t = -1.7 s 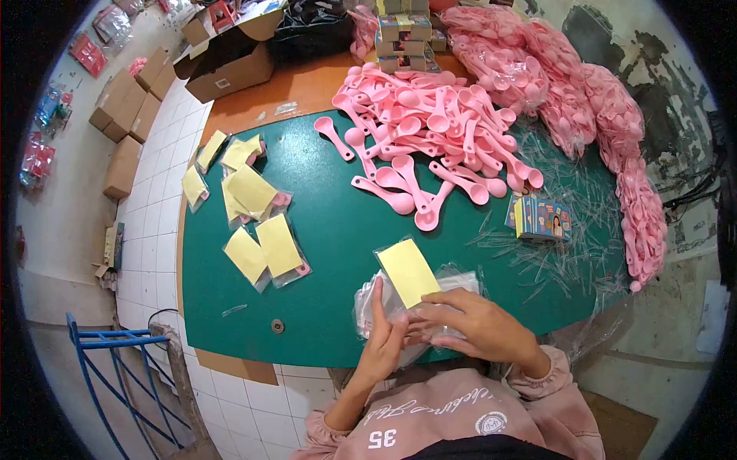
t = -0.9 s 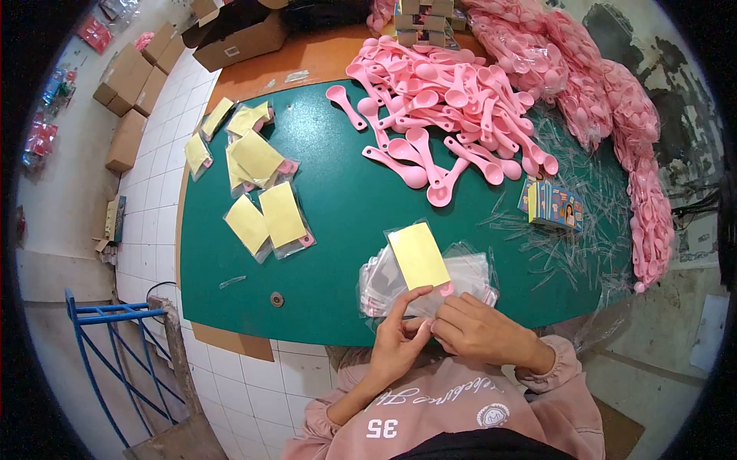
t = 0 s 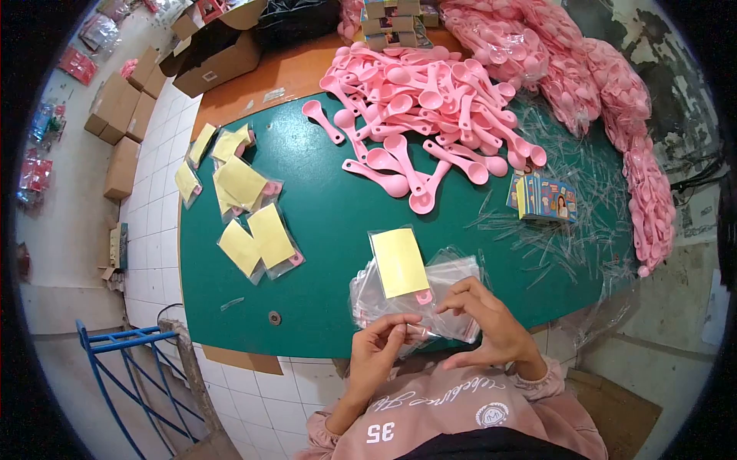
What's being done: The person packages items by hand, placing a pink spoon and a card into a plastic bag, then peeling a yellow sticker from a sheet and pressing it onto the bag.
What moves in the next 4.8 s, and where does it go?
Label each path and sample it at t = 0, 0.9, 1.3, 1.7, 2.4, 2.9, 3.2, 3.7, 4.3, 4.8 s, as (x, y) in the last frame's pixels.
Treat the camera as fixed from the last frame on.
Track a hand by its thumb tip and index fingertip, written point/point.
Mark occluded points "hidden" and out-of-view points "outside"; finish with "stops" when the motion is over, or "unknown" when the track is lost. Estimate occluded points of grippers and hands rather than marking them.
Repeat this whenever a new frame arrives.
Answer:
bagged spoon with yellow card: (401, 267) (405, 275) (411, 282) (411, 286) (262, 222) stops
pink plastic spoon: (431, 189) (431, 189) (431, 189) (431, 189) (434, 192) (475, 226) (473, 255) (464, 272) (463, 268) (441, 293)
left hand: (404, 325)/(417, 317) (394, 338)/(409, 334) (407, 336)/(408, 327) (403, 328)/(395, 325) (345, 273)/(335, 254) (431, 270)/(424, 257) (430, 272)/(423, 256) (434, 273)/(435, 251) (434, 279)/(446, 273) (424, 264)/(443, 262)
right hand: (442, 358)/(440, 307) (442, 315)/(443, 302) (448, 322)/(447, 313) (442, 312)/(447, 301) (452, 188)/(441, 174) (507, 246)/(502, 225) (507, 243)/(511, 224) (482, 255)/(502, 230) (481, 252)/(502, 229) (451, 276)/(464, 247)

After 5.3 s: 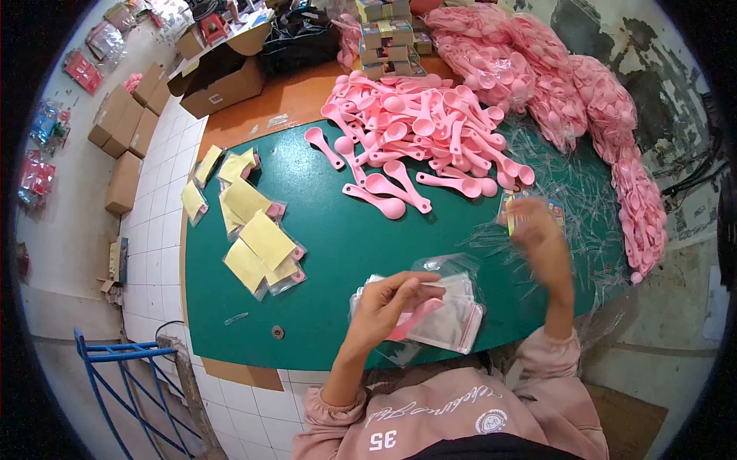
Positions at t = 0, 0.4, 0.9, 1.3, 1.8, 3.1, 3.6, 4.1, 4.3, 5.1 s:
pink plastic spoon: (415, 319) (412, 316) (422, 320) (425, 334) (433, 311) hidden hidden hidden hidden hidden
clear plastic bag: (424, 301) (420, 298) (428, 304) (430, 316) (438, 300) (419, 264) (416, 278) (415, 281) (414, 281) (407, 290)
picture card with yellow back: hidden (556, 220) (483, 281) (448, 308) (438, 294) (417, 254) (415, 270) (414, 272) (413, 273) (407, 287)
left hand: (417, 281)/(436, 282) (412, 275)/(431, 273) (426, 285)/(439, 286) (442, 307)/(448, 275) (414, 316)/(408, 256) (402, 315)/(424, 323) (414, 321)/(426, 332) (410, 325)/(426, 331) (406, 324)/(424, 329) (405, 334)/(399, 331)
right hand: (512, 228)/(504, 214) (571, 208)/(577, 203) (505, 259)/(509, 251) (462, 309)/(458, 287) (476, 292)/(474, 282) (420, 333)/(422, 321) (437, 345)/(439, 335) (638, 188)/(634, 190) (560, 249)/(575, 231) (437, 317)/(438, 314)

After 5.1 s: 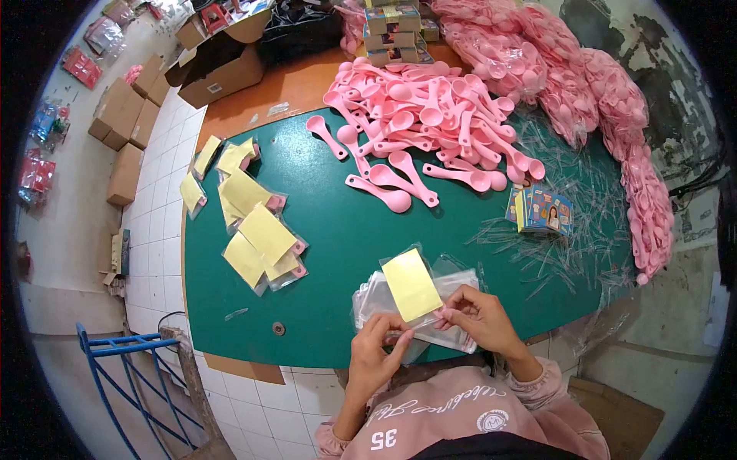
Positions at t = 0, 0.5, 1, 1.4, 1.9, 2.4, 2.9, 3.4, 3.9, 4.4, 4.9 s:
clear plastic bag: (412, 287) (413, 288) (279, 232) (296, 224) stops
picture card with yellow back: (412, 284) (412, 285) (277, 230) (295, 221) stops
pink plastic spoon: (412, 176) (412, 176) (412, 176) (462, 201) (483, 259) (453, 282) (402, 315) (414, 317) (417, 322) (423, 324) (429, 324)
clear plastic bag: hidden hidden hidden (431, 295) (432, 300) (428, 295) (413, 294) (427, 293) (432, 298) (439, 305) (443, 308)
picture card with yellow back: hidden hidden hidden hidden hidden hidden hidden (558, 208) (515, 230) (481, 280) (463, 295)
left hand: (409, 333)/(403, 330) (407, 330)/(400, 323) (299, 278)/(283, 259) (442, 285)/(434, 256) (442, 294)/(433, 256) (434, 278)/(436, 258) (407, 265)/(430, 270) (428, 272)/(444, 273) (437, 283)/(454, 285) (443, 287)/(453, 293) (445, 294)/(456, 283)
right hand: (442, 317)/(443, 313) (440, 310)/(444, 299) (432, 217)/(438, 195) (498, 201)/(498, 194) (520, 234)/(523, 218) (475, 256)/(479, 237) (541, 210)/(543, 188) (578, 207)/(586, 199) (543, 219)/(545, 210) (511, 261)/(509, 253) (497, 281)/(497, 267)

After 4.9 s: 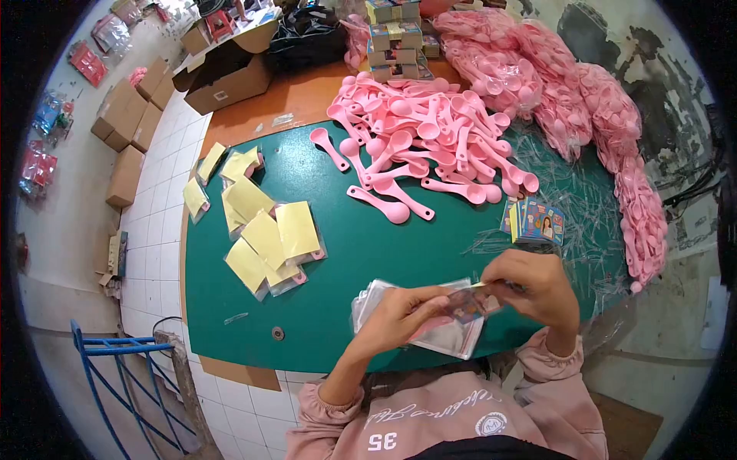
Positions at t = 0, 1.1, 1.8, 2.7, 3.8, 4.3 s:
pink plastic spoon: (426, 328) (437, 288) hidden hidden hidden hidden
clear plastic bag: (440, 313) (446, 283) (413, 281) (411, 286) stops
picture card with yellow back: (458, 300) (441, 278) (413, 275) (411, 279) (418, 283) (415, 287)
left hand: (441, 300)/(452, 290) (409, 308)/(394, 267) (405, 338)/(398, 303) (402, 329)/(418, 327) (418, 327)/(410, 321) (410, 324)/(402, 317)
right hand: (491, 286)/(491, 273) (467, 289)/(465, 276) (428, 350)/(427, 336) (626, 218)/(626, 212) (446, 313)/(449, 312) (443, 310)/(446, 298)

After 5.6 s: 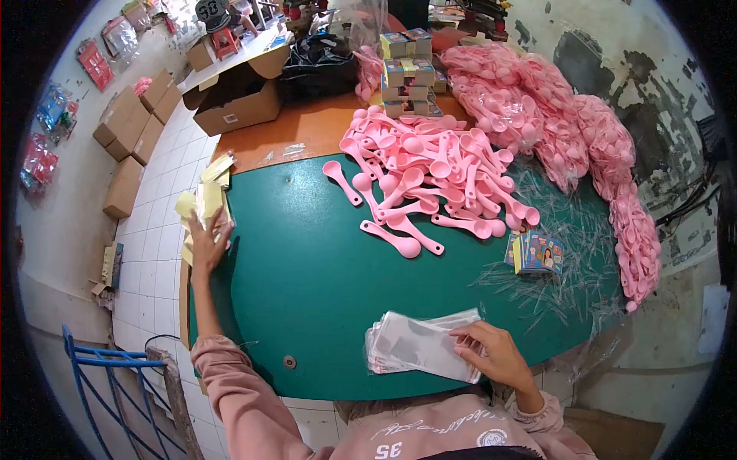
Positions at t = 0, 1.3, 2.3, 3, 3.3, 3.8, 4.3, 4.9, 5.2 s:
pink plastic spoon: (410, 208) (507, 280) (491, 298) (431, 325) (411, 326) (414, 331) (413, 351) (447, 324) (457, 295)
clear plastic bag: hidden (437, 337) (436, 321) (437, 318) (422, 312) (427, 317) (423, 341) (460, 315) (461, 295)
picture card with yellow back: hidden hidden hidden hidden (544, 253) (521, 261) (460, 330) (459, 307) (454, 286)
left hand: (226, 230)/(216, 211) (455, 330)/(454, 319) (446, 316)/(444, 289) (442, 302)/(453, 309) (432, 284)/(448, 296) (440, 294)/(454, 300) (448, 324)/(454, 324) (413, 329)/(422, 280) (415, 316)/(395, 278)
right hand: (457, 352)/(455, 335) (532, 274)/(533, 270) (526, 287)/(530, 277) (471, 310)/(469, 301) (554, 253)/(568, 240) (547, 263)/(554, 247) (475, 324)/(475, 309) (484, 315)/(490, 305) (472, 306)/(477, 294)

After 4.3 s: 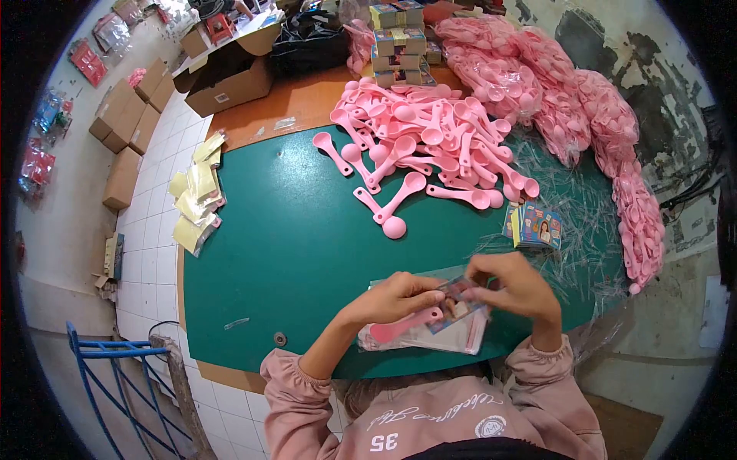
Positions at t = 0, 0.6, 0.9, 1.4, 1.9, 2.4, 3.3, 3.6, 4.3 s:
pink plastic spoon: (404, 325) (440, 298) (451, 267) hidden hidden hidden hidden hidden hidden
clear plastic bag: (415, 315) (454, 289) (457, 267) (425, 274) (423, 280) (415, 280) (415, 287) (409, 287) (406, 292)
picture card with yellow back: (454, 304) (453, 280) (449, 258) (421, 265) (421, 271) (414, 270) (414, 283) (409, 284) (406, 289)
left hand: (441, 297)/(448, 298) (403, 301)/(413, 249) (405, 288)/(384, 247) (425, 339)/(410, 305) (422, 331)/(422, 309) (409, 332)/(419, 324) (408, 337)/(404, 333) (406, 329)/(402, 329) (401, 325)/(395, 306)
right hand: (469, 297)/(470, 282) (479, 288)/(486, 278) (466, 278)/(472, 265) (442, 344)/(445, 333) (439, 357)/(440, 344) (538, 257)/(539, 225) (441, 323)/(445, 314) (436, 311)/(439, 309) (433, 316)/(431, 292)

